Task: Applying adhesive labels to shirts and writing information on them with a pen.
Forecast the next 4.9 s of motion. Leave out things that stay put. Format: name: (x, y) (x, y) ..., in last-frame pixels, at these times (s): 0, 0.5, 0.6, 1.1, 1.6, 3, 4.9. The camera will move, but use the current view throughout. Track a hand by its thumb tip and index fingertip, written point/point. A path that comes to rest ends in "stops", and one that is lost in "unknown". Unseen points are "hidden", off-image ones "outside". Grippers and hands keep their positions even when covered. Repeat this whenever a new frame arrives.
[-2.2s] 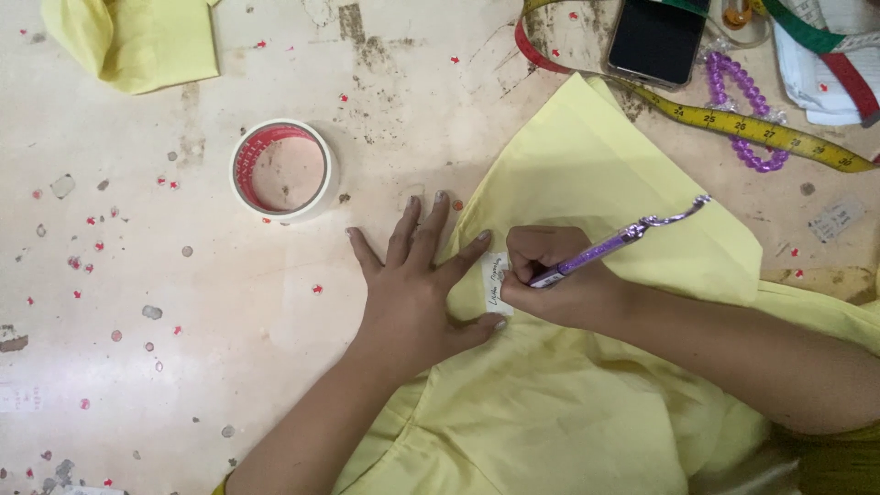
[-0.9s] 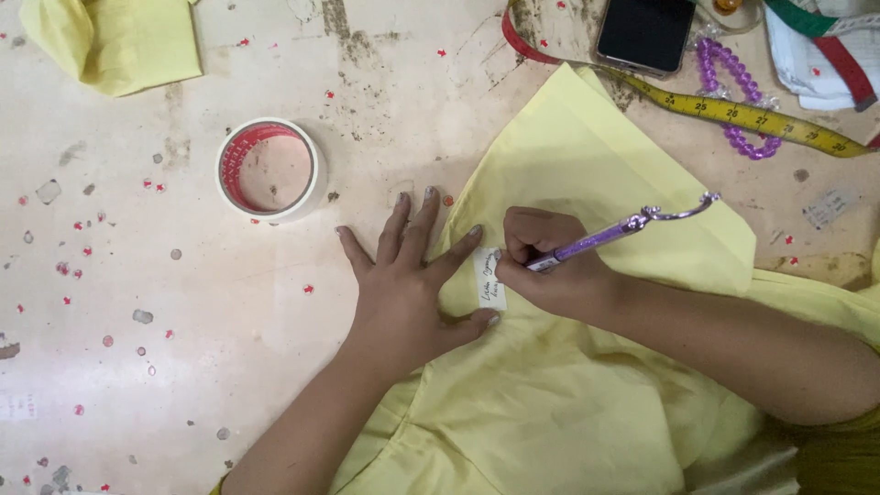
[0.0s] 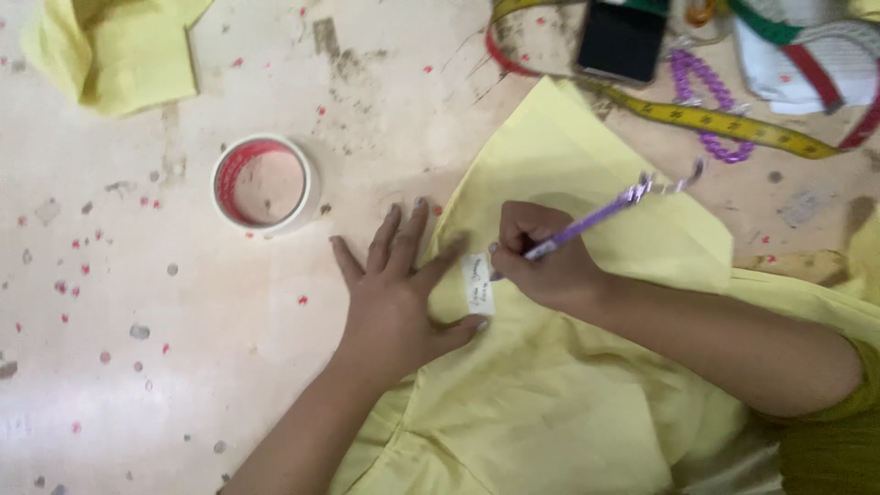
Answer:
purple pen with charm: (584, 224) outside outside (832, 167) hidden hidden hidden
white tape roll with red core: (264, 183) (270, 195) (270, 196) (280, 200) (482, 140) (802, 82) (802, 82)
pale yellow shirt: (564, 357) (564, 357) (564, 357) (564, 357) (564, 357) (575, 355) (656, 416)
left hand: (482, 326)/(457, 231) (307, 231)/(298, 195) (304, 229)/(296, 209) (300, 240)/(284, 223) (497, 222)/(506, 203) (447, 318)/(409, 298) (394, 459)/(416, 492)
right hand: (498, 246)/(529, 251) outside outside (860, 162)/(851, 144) (812, 121)/(855, 73) (585, 190)/(618, 88) unknown

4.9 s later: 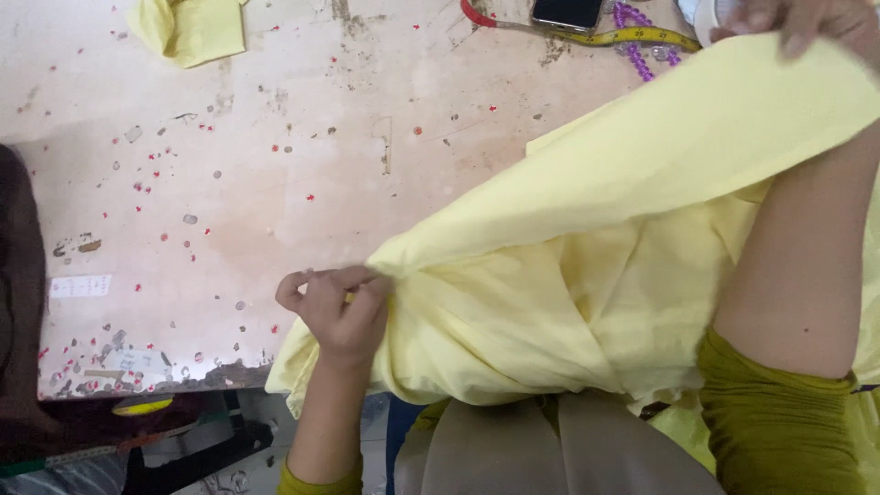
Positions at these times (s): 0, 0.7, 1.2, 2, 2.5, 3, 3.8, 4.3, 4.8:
white tape roll with red core: (715, 19) (715, 19) (511, 212) (511, 250) (513, 241) (464, 202) (457, 189) (449, 184) (379, 156)
pale yellow shirt: (584, 261) (608, 281) (584, 293) stops
strip of white label tape: hidden hidden hidden hidden hidden hidden (502, 193) (498, 204) (522, 180)
left hand: (368, 263)/(384, 290) (449, 262)/(455, 223) (470, 211)/(478, 154) (492, 264)/(518, 271) (493, 277)/(504, 278) (485, 247)/(475, 251) (458, 217)/(467, 250) (472, 234)/(457, 238) (386, 158)/(384, 155)

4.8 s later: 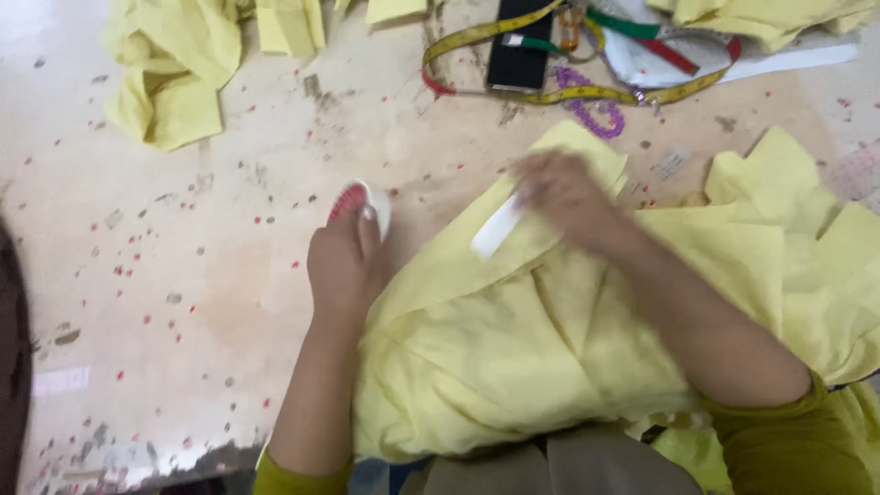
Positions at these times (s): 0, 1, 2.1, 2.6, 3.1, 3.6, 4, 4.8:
purple pen with charm: hidden (662, 81) (437, 264) (545, 186) (525, 204) stops
strip of white label tape: (496, 227) (494, 227) hidden (462, 226) stops
left hand: (368, 217)/(366, 213) (508, 292)/(489, 250) (456, 259)/(454, 208) (468, 267)/(476, 251) (465, 262)/(458, 247) stops
right hand: (530, 195)/(531, 190) (643, 85)/(649, 88) (483, 248)/(474, 210) (470, 207)/(494, 187) (467, 229)/(486, 226) (468, 226)/(488, 227) stops

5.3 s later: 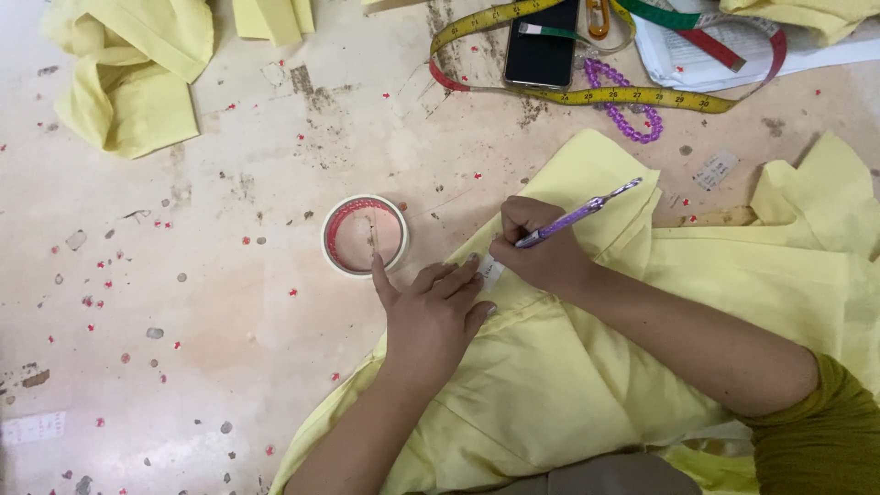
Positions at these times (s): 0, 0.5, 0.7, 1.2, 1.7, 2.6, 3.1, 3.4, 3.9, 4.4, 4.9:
purple pen with charm: (558, 224) (560, 223) (561, 224) (564, 222) (576, 211) (572, 212) (572, 213) (579, 232) (555, 239) (557, 235) (561, 233)
right hand: (493, 239)/(523, 242) (492, 238)/(525, 241) (499, 236)/(527, 242) (502, 233)/(529, 239) (509, 227)/(534, 232) (510, 225)/(534, 231) (514, 223)/(537, 231) (487, 247)/(514, 241) (492, 261)/(512, 259) (494, 255)/(518, 257) (494, 252)/(521, 254)

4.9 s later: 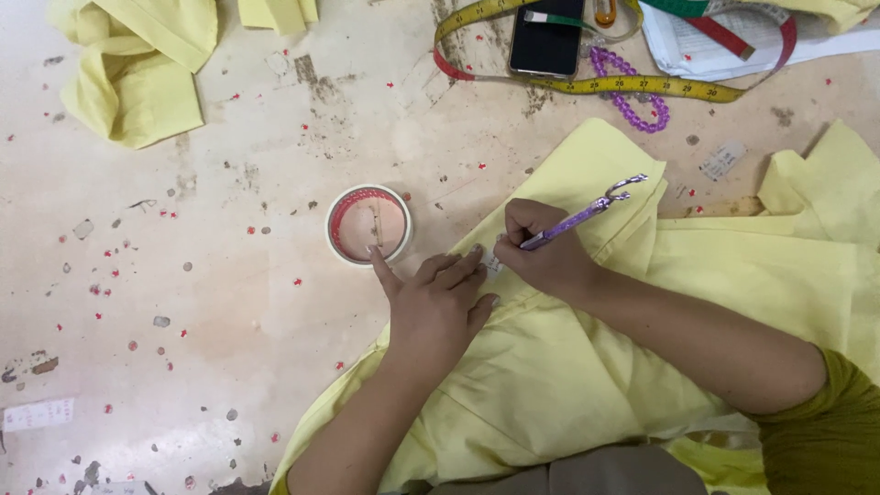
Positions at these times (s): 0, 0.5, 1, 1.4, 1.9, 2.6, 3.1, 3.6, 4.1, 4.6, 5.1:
purple pen with charm: (564, 224) (564, 223) (563, 223) (598, 184) (526, 302) (772, 108) (712, 136) (717, 135) stops
white tape roll with red core: (369, 224) (369, 224) (369, 224) (369, 224) (458, 208) outside stops
pale yellow shirt: (584, 351) (584, 351) (584, 351) (584, 351) (584, 351) (584, 351) (584, 351) (599, 318) (577, 341) (583, 344) (584, 335)
left hand: (487, 295)/(482, 274) (486, 294)/(482, 274) (488, 293)/(483, 273) (472, 287)/(466, 260) (438, 267)/(451, 261) (472, 273)/(460, 221) (483, 291)/(471, 233) (473, 331)/(457, 263) (451, 302)/(448, 272) (508, 304)/(515, 290) (475, 318)/(461, 316)
right hand: (497, 243)/(524, 245) (500, 239)/(525, 242) (504, 238)/(528, 241) (535, 192)/(547, 208) (486, 285)/(464, 271) (768, 75)/(726, 79) (729, 174)/(720, 148) (728, 97)/(728, 89) (500, 271)/(440, 228) (548, 301)/(508, 239) (604, 245)/(583, 224)

